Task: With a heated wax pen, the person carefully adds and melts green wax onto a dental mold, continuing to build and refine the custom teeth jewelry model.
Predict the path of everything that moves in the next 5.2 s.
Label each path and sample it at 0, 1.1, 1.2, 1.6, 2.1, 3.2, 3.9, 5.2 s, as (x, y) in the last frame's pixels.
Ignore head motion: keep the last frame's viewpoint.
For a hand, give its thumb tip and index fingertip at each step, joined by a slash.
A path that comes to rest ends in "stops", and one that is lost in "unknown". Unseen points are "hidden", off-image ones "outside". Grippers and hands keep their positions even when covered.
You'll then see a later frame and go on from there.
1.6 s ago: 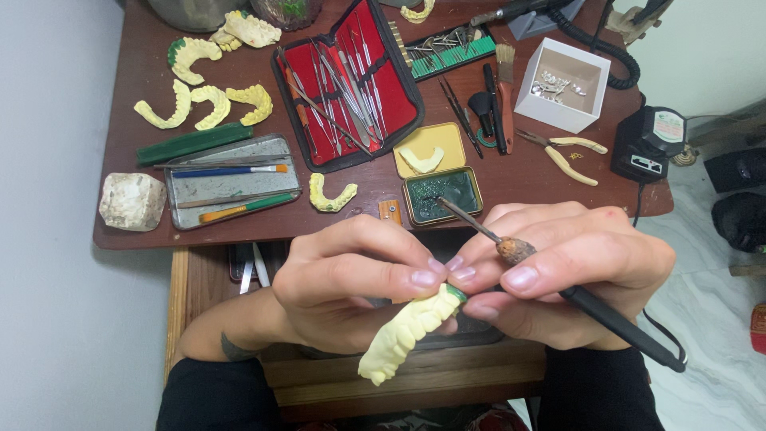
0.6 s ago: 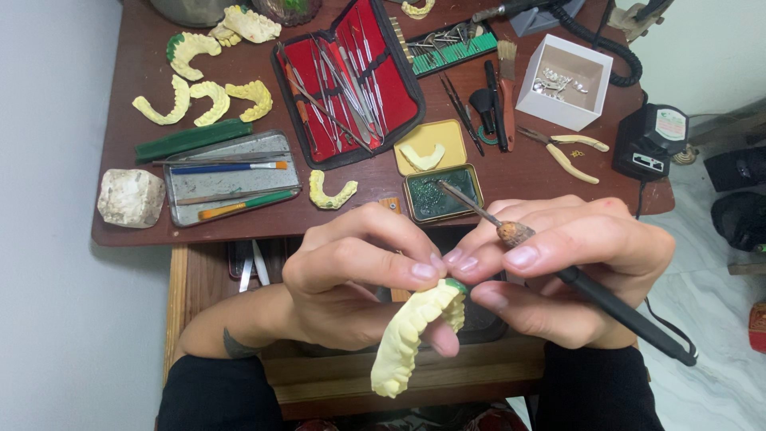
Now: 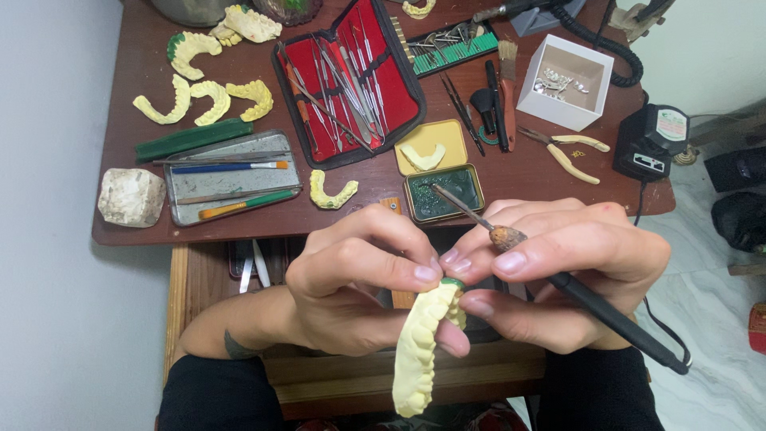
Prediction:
yellow dental mold with green wax: (421, 335) (428, 326) (432, 330) (436, 353) (423, 357) (483, 304) (486, 300) (504, 302)
black-handled heated wax pen: (555, 275) (556, 274) (555, 279) (536, 294) (542, 298) (602, 321) (611, 338) (625, 265)
left hand: (461, 345)/(427, 276) (468, 331)/(425, 284) (463, 330)/(426, 298) (447, 334)/(421, 333) (455, 345)/(432, 330) (440, 312)/(440, 304) (449, 308)/(457, 288) (444, 297)/(459, 284)
right hand: (467, 304)/(502, 261) (461, 287)/(500, 253) (461, 285)/(500, 255) (444, 330)/(479, 286) (448, 321)/(487, 284) (518, 340)/(584, 345) (523, 338)/(588, 362) (531, 310)/(589, 263)

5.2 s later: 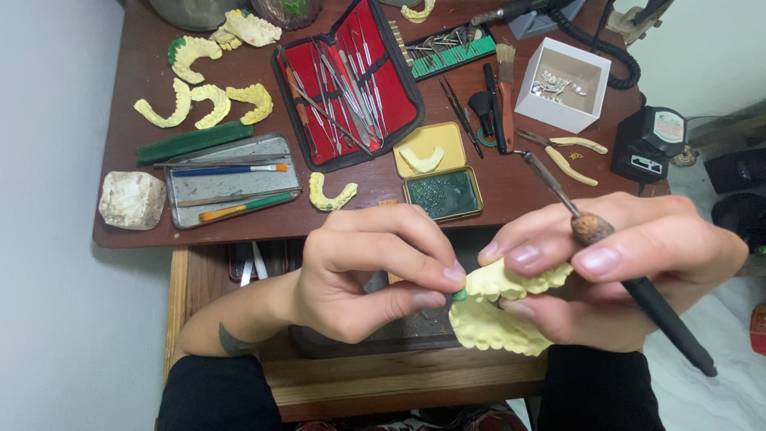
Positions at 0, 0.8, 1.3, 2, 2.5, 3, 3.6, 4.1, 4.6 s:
yellow dental mold with green wax: (500, 299) (476, 285) (470, 283) (472, 280) (485, 265) (485, 271) (488, 284) (483, 282) (481, 280)
black-handled heated wax pen: (619, 262) (599, 285) (601, 277) (596, 268) (606, 275) (608, 281) (611, 301) (611, 318) (610, 318)
left hand: (442, 295)/(456, 282) (457, 307)/(435, 296) (458, 319)/(441, 289) (459, 305)/(436, 294) (461, 274)/(450, 259) (460, 283)/(446, 272) (455, 290)/(453, 272) (451, 293)/(455, 282) (451, 295)/(455, 284)
right hand: (528, 307)/(583, 260) (493, 313)/(575, 297) (502, 319)/(586, 299) (489, 308)/(579, 287) (516, 299)/(570, 277) (509, 305)/(571, 285) (513, 302)/(594, 322) (513, 320)/(591, 345) (515, 323)/(592, 343)

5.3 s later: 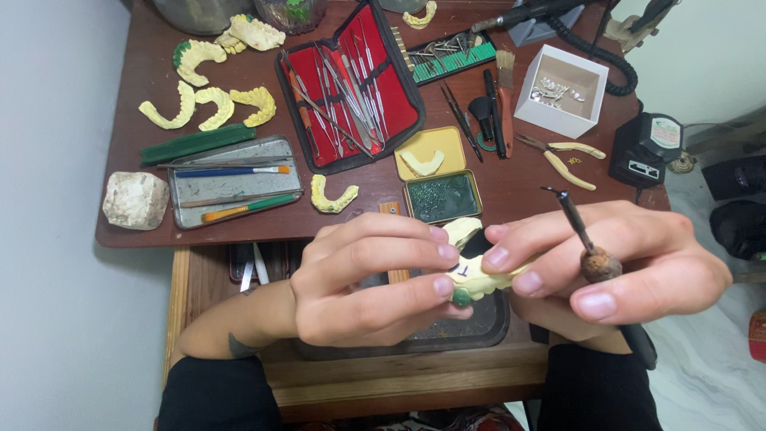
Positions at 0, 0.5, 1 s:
black-handled heated wax pen: (604, 274) (599, 291) (593, 289)
left hand: (466, 303)/(447, 279) (457, 302)/(446, 298) (455, 299)/(447, 283)
right hand: (589, 308)/(589, 301) (534, 313)/(586, 316) (524, 304)/(576, 315)

